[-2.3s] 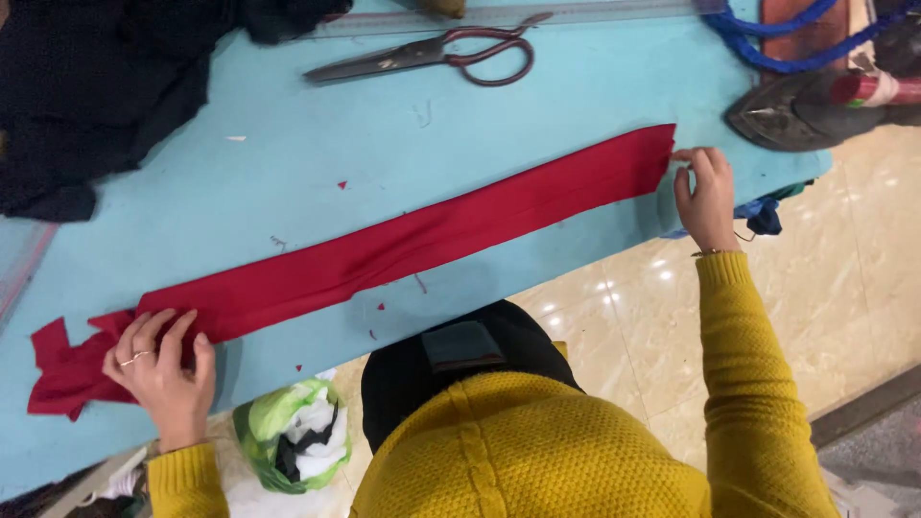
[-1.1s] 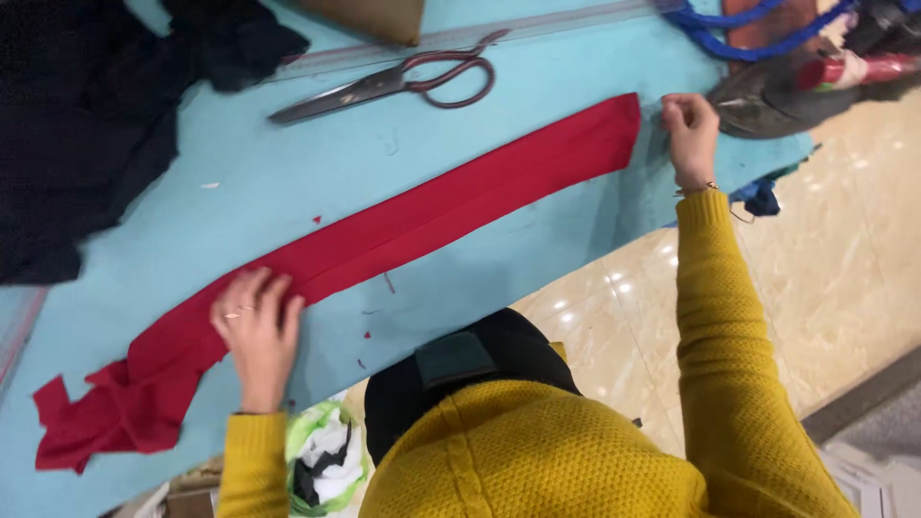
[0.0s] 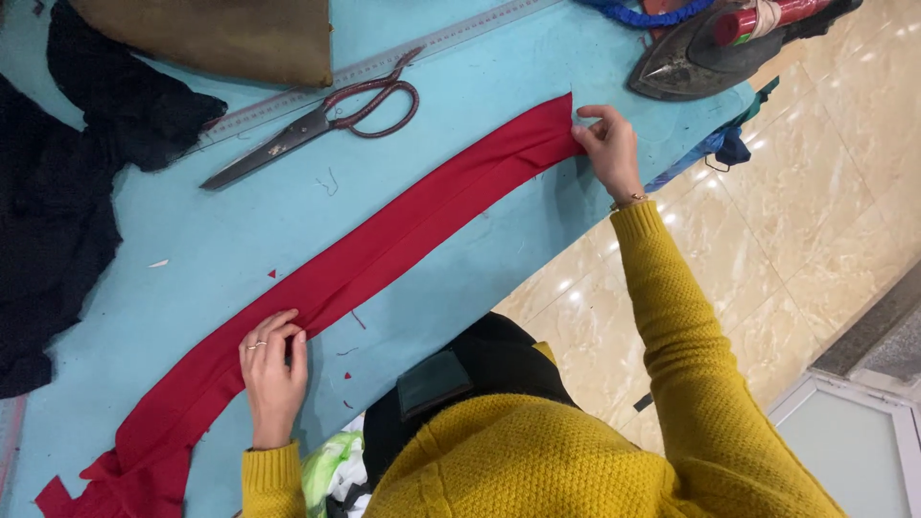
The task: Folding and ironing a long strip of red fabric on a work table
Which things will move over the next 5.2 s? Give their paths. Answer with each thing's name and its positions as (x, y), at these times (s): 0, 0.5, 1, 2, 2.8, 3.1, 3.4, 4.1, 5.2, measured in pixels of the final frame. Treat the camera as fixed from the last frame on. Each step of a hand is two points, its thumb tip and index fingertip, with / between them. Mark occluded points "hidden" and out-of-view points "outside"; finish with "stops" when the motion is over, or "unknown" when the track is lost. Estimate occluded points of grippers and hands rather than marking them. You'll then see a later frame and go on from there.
long red fabric strip: (324, 288) (330, 283) (336, 273) (347, 269) (350, 263) (348, 266) (351, 264) (355, 265) (278, 317)
left hand: (298, 333)/(300, 334) (318, 324)/(308, 313) (343, 298)/(328, 280) (470, 243)/(455, 204) (530, 187)/(524, 135) (533, 187)/(527, 135) (550, 180)/(548, 128) (572, 139)/(582, 95) (324, 354)/(278, 340)
right hand: (575, 128)/(579, 116) (582, 113)/(575, 123) (560, 93)/(568, 103) (579, 120)/(590, 103) (531, 140)/(553, 90) (558, 135)/(579, 91) (599, 146)/(614, 117) (585, 142)/(600, 124) (396, 255)/(371, 220)

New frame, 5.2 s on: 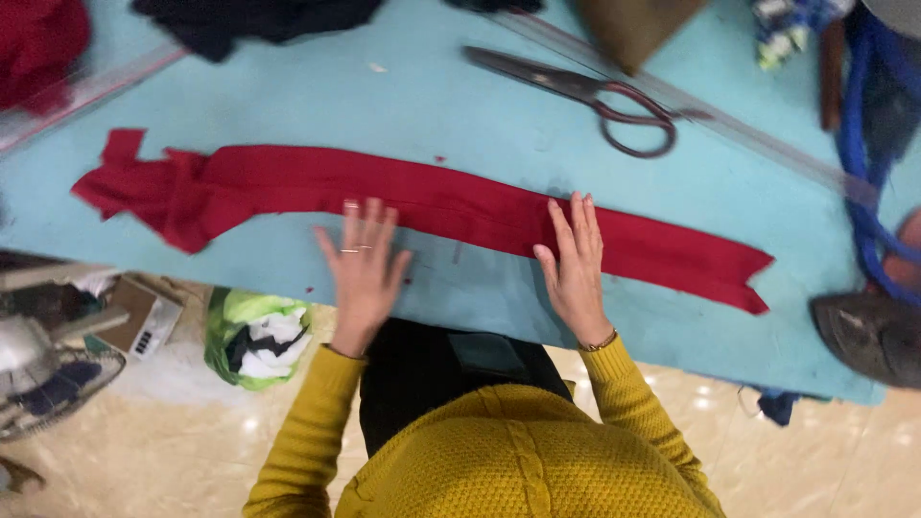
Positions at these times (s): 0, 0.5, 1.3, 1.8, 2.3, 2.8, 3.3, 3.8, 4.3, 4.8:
long red fabric strip: (410, 194) (358, 189) (312, 179) (312, 179) (326, 183) (221, 171) (281, 178) (271, 179) (249, 176) (248, 177)
clear ruler with red markings: (86, 94) (86, 94) (68, 82) (29, 68) outside stops
pile of red fabric: (36, 50) (36, 50) outside outside outside stops
pile of black fabric: (259, 20) (259, 20) outside outside outside stops
left hand: (408, 253)/(395, 212) (93, 178)/(61, 151) (21, 84)/outside (20, 73)/outside (88, 177)/(80, 176) outside outside (14, 178)/outside outside outside
right hand: (536, 244)/(551, 203) (291, 209)/(278, 170) outside outside (185, 178)/(177, 166) (168, 133)/(144, 104) (261, 154)/(252, 136) (229, 166)/(219, 133) (220, 165)/(213, 134) (219, 178)/(204, 150)

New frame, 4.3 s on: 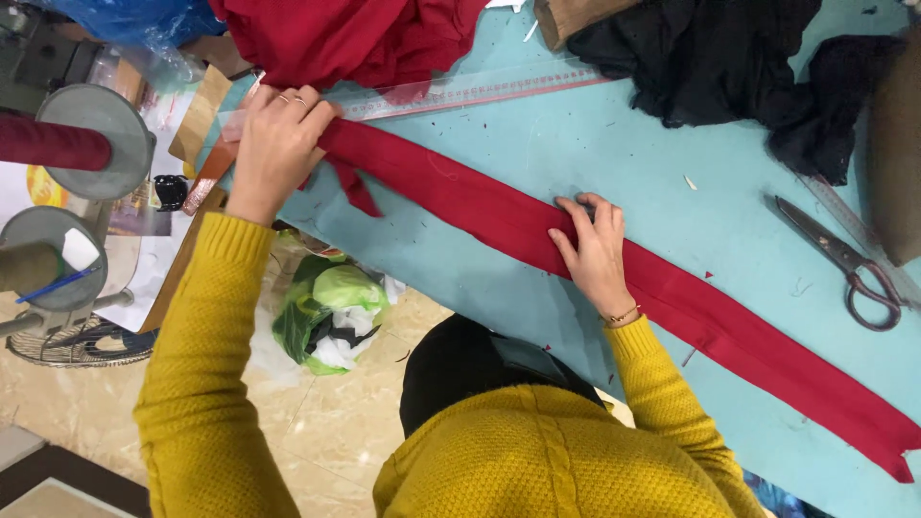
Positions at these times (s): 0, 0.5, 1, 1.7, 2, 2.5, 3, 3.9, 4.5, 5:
long red fabric strip: (544, 235) (537, 233) (530, 227) (547, 247) (576, 254) (576, 254) (576, 254) (576, 254) (626, 266) (628, 267)
clear ruler with red markings: (417, 95) (417, 95) (417, 95) (401, 96) (390, 88) outside (369, 17) (389, 111) stops
pile of red fabric: (353, 36) (353, 36) (353, 36) (353, 36) (340, 5) outside outside outside stops
left hand: (310, 125)/(329, 113) (306, 117)/(301, 109) (326, 170)/(300, 139) (300, 144)/(291, 129) (301, 135)/(276, 119) outside (304, 115)/(243, 71) (412, 205)/(393, 186) (484, 220)/(486, 220) (483, 184)/(489, 165)
right hand: (553, 228)/(560, 201) (544, 238)/(549, 213) (521, 249)/(529, 246) (434, 105)/(447, 94) (422, 97)/(423, 51) outside (409, 23)/outside (576, 201)/(581, 167) (677, 316)/(696, 298) (686, 294)/(701, 277)

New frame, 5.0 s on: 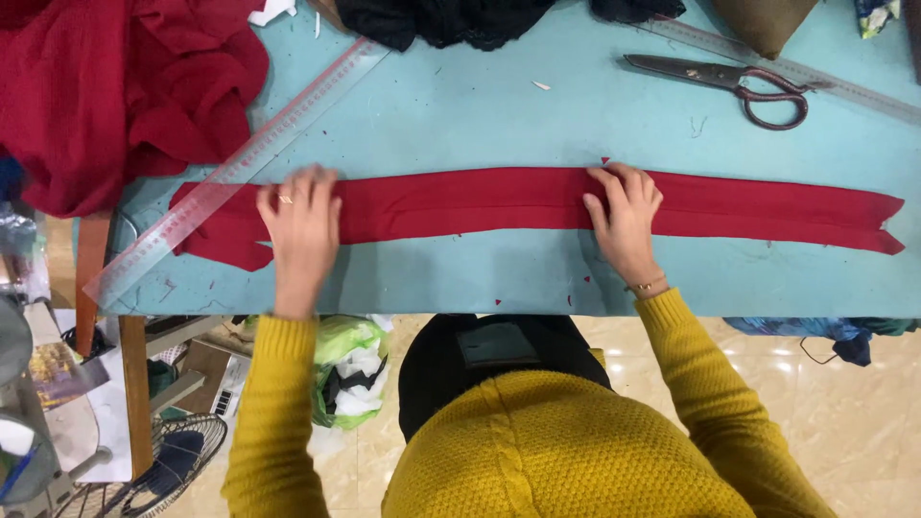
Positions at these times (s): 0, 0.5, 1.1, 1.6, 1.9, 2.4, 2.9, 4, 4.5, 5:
long red fabric strip: (518, 199) (520, 195) (536, 192) (575, 190) (586, 192) (583, 193) (599, 193) (674, 191) (724, 197) (750, 194)
left hand: (337, 193)/(332, 174) (335, 172)/(317, 172) (415, 237)/(404, 221) (538, 221)/(544, 201) (572, 220)/(572, 199) (647, 250)/(669, 207) (682, 248)/(681, 219) (831, 261)/(859, 213) (822, 248)/(850, 198) (876, 267)/(909, 217)
right hand: (586, 195)/(590, 172) (554, 173)/(555, 164) (482, 230)/(482, 212) (627, 230)/(633, 209) (658, 241)/(660, 236) (695, 239)/(688, 212) (711, 257)/(716, 226) (882, 221)/(897, 224) (898, 213)/(911, 218) (899, 234)/outside

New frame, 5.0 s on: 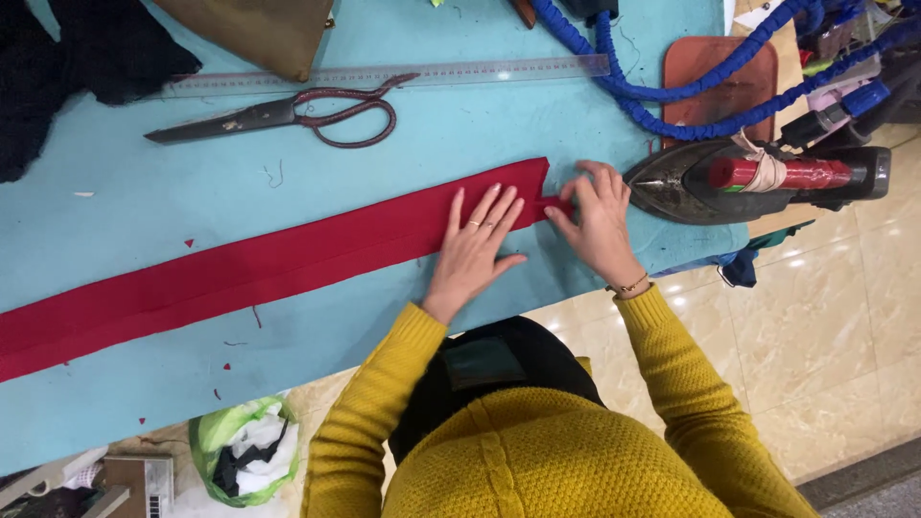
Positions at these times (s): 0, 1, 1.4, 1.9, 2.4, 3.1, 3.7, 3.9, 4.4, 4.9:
steam iron with red handle: (734, 181) (734, 181) (734, 180) (733, 180) (730, 180) (579, 190) (564, 187) (549, 186) (544, 194) (541, 177)
left hand: (528, 258)/(525, 200) (559, 225)/(552, 164) (534, 247)/(515, 189) (532, 263)/(518, 223) (530, 277)/(531, 234) (430, 284)/(399, 246) (536, 271)/(523, 224) (651, 238)/(686, 232) (649, 228)/(681, 215) (589, 247)/(618, 237)
right hand: (546, 212)/(568, 201) (654, 211)/(685, 163) (707, 192)/(753, 133) (718, 185)/(742, 134) (731, 196)/(745, 137) (552, 212)/(578, 177) (542, 196)/(554, 145) (528, 202)/(543, 156) (522, 235)/(519, 162) (511, 191)/(514, 152)

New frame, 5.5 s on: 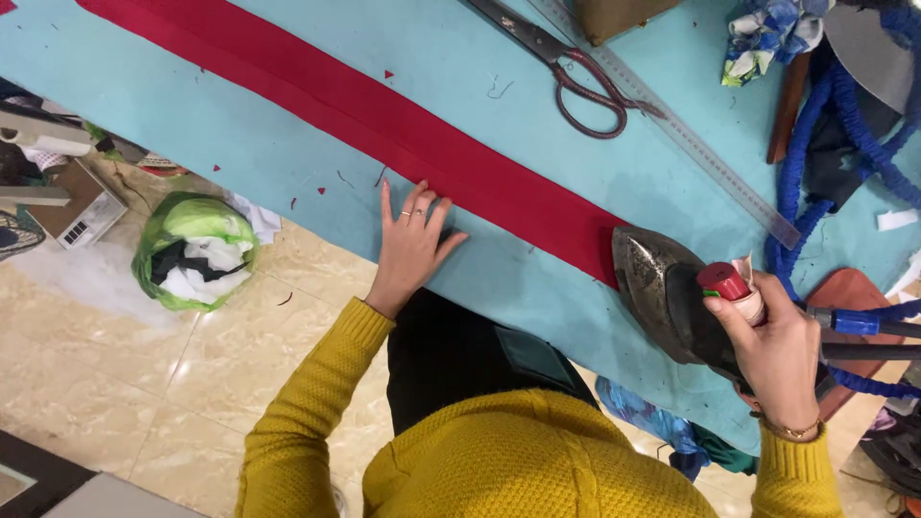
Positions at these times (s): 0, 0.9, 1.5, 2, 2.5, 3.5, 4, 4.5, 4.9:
long red fabric strip: (353, 109) (352, 110) (349, 113) (336, 102) (340, 107) (309, 88) (332, 104) (328, 102) (336, 103)
steam iron with red handle: (702, 305) (734, 302) (664, 253) (588, 221) (483, 161) (322, 72) (454, 148) (642, 280) (837, 418)
left hand: (468, 231)/(447, 203) (474, 222)/(462, 164) (438, 196)/(418, 146) (409, 198)/(398, 148) (344, 151)/(329, 96) (269, 105)/(246, 49) (272, 103)/(248, 51) (420, 195)/(418, 139) (489, 227)/(497, 174)
right hand: (711, 299)/(736, 271) (719, 295)/(760, 283) (647, 255)/(686, 240) (571, 216)/(607, 199) (464, 156)/(499, 136) (290, 71)/(322, 42) (423, 158)/(458, 134) (628, 285)/(667, 259) (847, 390)/(898, 409)

